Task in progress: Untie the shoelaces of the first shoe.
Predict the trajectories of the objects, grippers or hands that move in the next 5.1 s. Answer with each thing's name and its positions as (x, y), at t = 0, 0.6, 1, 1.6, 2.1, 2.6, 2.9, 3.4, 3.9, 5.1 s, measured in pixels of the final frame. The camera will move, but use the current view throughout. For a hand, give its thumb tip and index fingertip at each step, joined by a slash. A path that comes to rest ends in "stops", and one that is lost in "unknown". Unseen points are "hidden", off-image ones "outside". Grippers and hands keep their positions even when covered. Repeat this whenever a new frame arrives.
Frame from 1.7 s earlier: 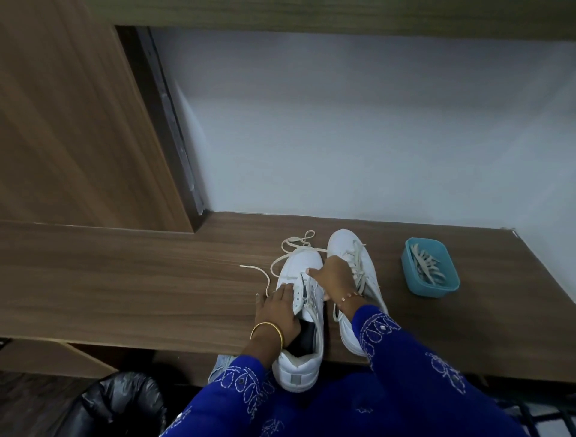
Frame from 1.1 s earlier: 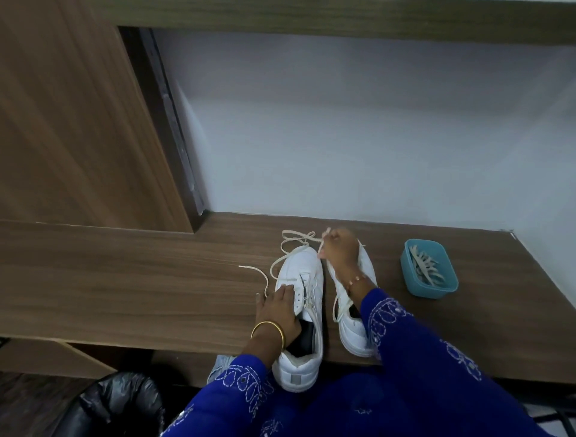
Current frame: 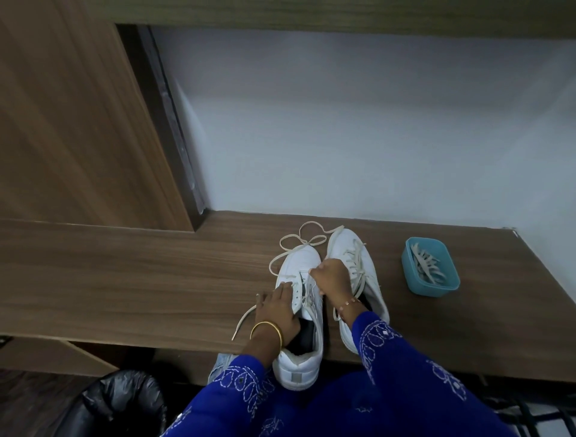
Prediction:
cream shoelace: (303, 247) (303, 243) (303, 244) (303, 245) (303, 240) (306, 237) (303, 241) (300, 240) (298, 238) (303, 178)
left hand: (296, 311)/(289, 279) (297, 311)/(288, 280) (295, 318)/(284, 282) (296, 319)/(286, 280) (296, 319)/(287, 280) (304, 314)/(289, 281) (290, 288)/(288, 288) (277, 267)/(278, 273) (272, 270)/(277, 273) (297, 213)/(304, 227)
right hand: (313, 274)/(321, 280) (331, 220)/(330, 224) (306, 268)/(316, 280) (317, 270)/(321, 279) (330, 221)/(324, 223) (319, 210)/(317, 218) (317, 259)/(321, 267) (308, 272)/(318, 279) (300, 253)/(315, 238) (314, 144)/(312, 143)

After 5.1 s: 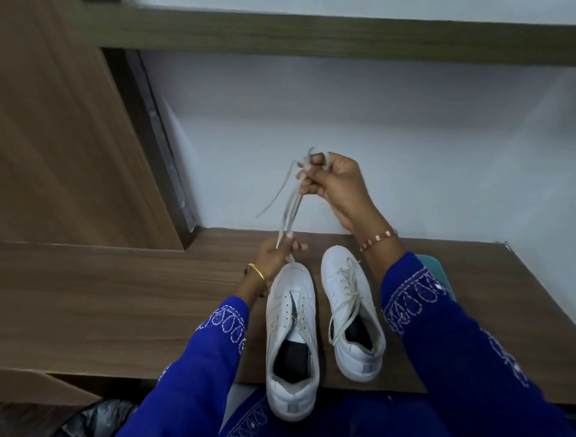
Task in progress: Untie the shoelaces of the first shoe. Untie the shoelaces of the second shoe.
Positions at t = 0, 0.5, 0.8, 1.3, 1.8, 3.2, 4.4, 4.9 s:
white sneaker: (292, 339) (292, 339) (292, 339) (292, 339) (292, 338) (272, 297) (276, 303) (276, 303)
white sneaker: (353, 312) (353, 312) (353, 312) (353, 312) (353, 312) (353, 312) (337, 342) (338, 343)
cream shoelace: (293, 200) (269, 238) (235, 241) (220, 287) (221, 301) stops
cream shoelace: (348, 293) (348, 293) (348, 293) (348, 293) (348, 293) (348, 293) (341, 319) (337, 320)
left hand: (289, 233)/(296, 248) (250, 213)/(259, 219) (193, 206)/(204, 218) (208, 286)/(217, 289) (260, 298)/(258, 298) (276, 283)/(277, 264) (334, 321)/(337, 319) (322, 318)/(328, 324)
right hand: (304, 166)/(302, 166) (273, 262)/(266, 253) (237, 239)/(244, 245) (229, 280)/(235, 255) (286, 305)/(289, 298) (308, 280)/(305, 268) (351, 320)/(348, 320) (342, 321)/(339, 323)

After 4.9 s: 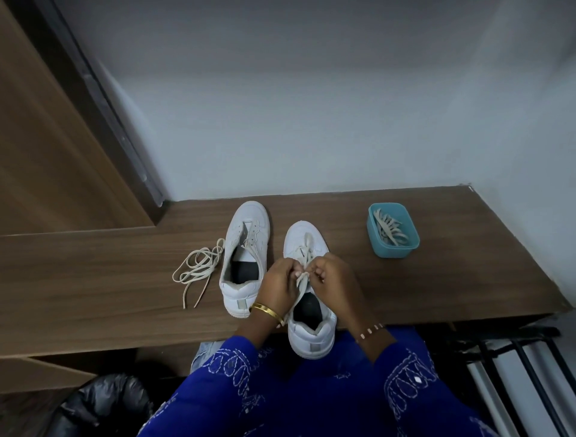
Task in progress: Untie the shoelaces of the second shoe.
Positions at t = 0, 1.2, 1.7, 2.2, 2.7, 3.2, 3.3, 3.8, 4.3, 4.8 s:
cream shoelace: (305, 268) (309, 275) (310, 273) (308, 276) (310, 273) (306, 261) (306, 256) (306, 270) stops
left hand: (294, 270)/(299, 274) (240, 198)/(246, 217) (303, 267)/(305, 270) (290, 273)/(296, 274) (300, 271)/(299, 278) (259, 192)/(262, 215) (250, 180)/(258, 197) (290, 261)/(293, 255) (305, 280)/(303, 266) (298, 279)/(304, 263)
right hand: (312, 270)/(310, 272) (347, 192)/(337, 194) (320, 271)/(322, 278) (318, 272)/(318, 279) (317, 272)/(317, 274) (346, 188)/(340, 190) (349, 173)/(346, 173) (322, 264)/(319, 265) (319, 282)/(316, 267) (320, 279)/(310, 263)

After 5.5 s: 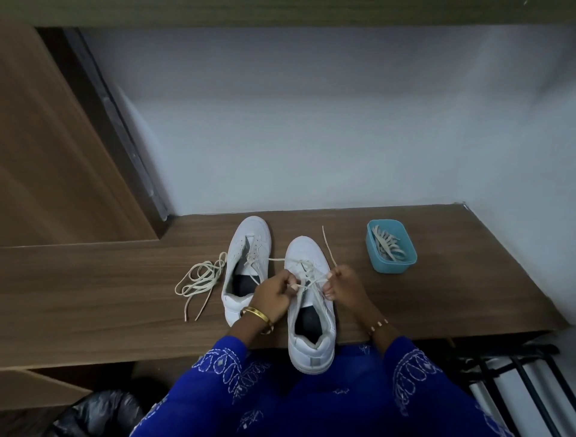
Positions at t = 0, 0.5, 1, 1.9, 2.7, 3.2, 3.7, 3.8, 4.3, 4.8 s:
left hand: (294, 286)/(295, 289) (300, 284)/(296, 286) (301, 281)/(300, 286) (304, 290)/(306, 288) (297, 290)/(296, 295) (293, 291)/(294, 292) (294, 296)/(295, 304) (295, 294)/(297, 301) (299, 289)/(300, 293) (295, 286)/(298, 263)
right hand: (331, 277)/(328, 278) (319, 272)/(315, 274) (320, 284)/(312, 282) (319, 286)/(314, 288) (317, 287)/(314, 292) (351, 260)/(350, 250) (364, 255)/(359, 258) (356, 260)/(357, 258) (321, 310)/(328, 299) (326, 310)/(332, 306)

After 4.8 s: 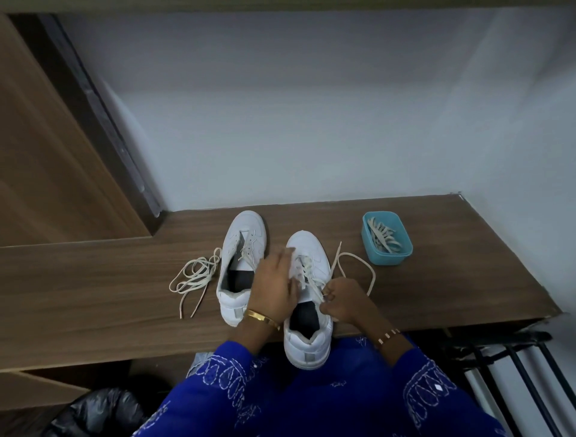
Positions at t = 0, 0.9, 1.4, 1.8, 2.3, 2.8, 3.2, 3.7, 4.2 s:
left hand: (291, 280)/(293, 257) (304, 291)/(309, 275) (269, 256)/(274, 256) (297, 291)/(304, 279) (259, 261)/(263, 264) (305, 292)/(294, 274) (289, 291)/(289, 265) (300, 277)/(299, 275) (291, 276)/(292, 279)
right hand: (322, 304)/(328, 299) (322, 306)/(330, 304) (324, 305)/(332, 306) (324, 306)/(333, 308) (324, 304)/(332, 302) (321, 290)/(328, 297) (333, 293)/(340, 300) (313, 268)/(308, 265) (326, 263)/(322, 268)

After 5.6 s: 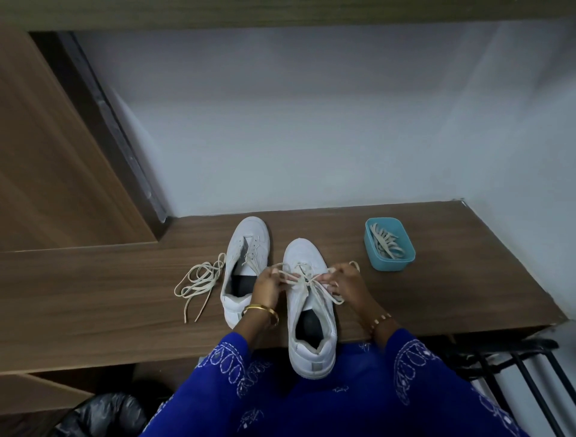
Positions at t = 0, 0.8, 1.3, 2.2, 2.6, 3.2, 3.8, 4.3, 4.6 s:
left hand: (275, 271)/(286, 275) (305, 284)/(300, 290) (281, 279)/(284, 276) (266, 273)/(274, 282) (294, 291)/(294, 291) (272, 273)/(278, 280) (297, 286)/(293, 292) (276, 272)/(290, 281) (282, 286)/(273, 250)
right hand: (328, 275)/(325, 275) (316, 277)/(314, 282) (333, 269)/(327, 259) (329, 277)/(327, 283) (311, 286)/(302, 283) (330, 274)/(330, 273) (313, 277)/(309, 279) (337, 267)/(330, 273) (326, 270)/(317, 262)

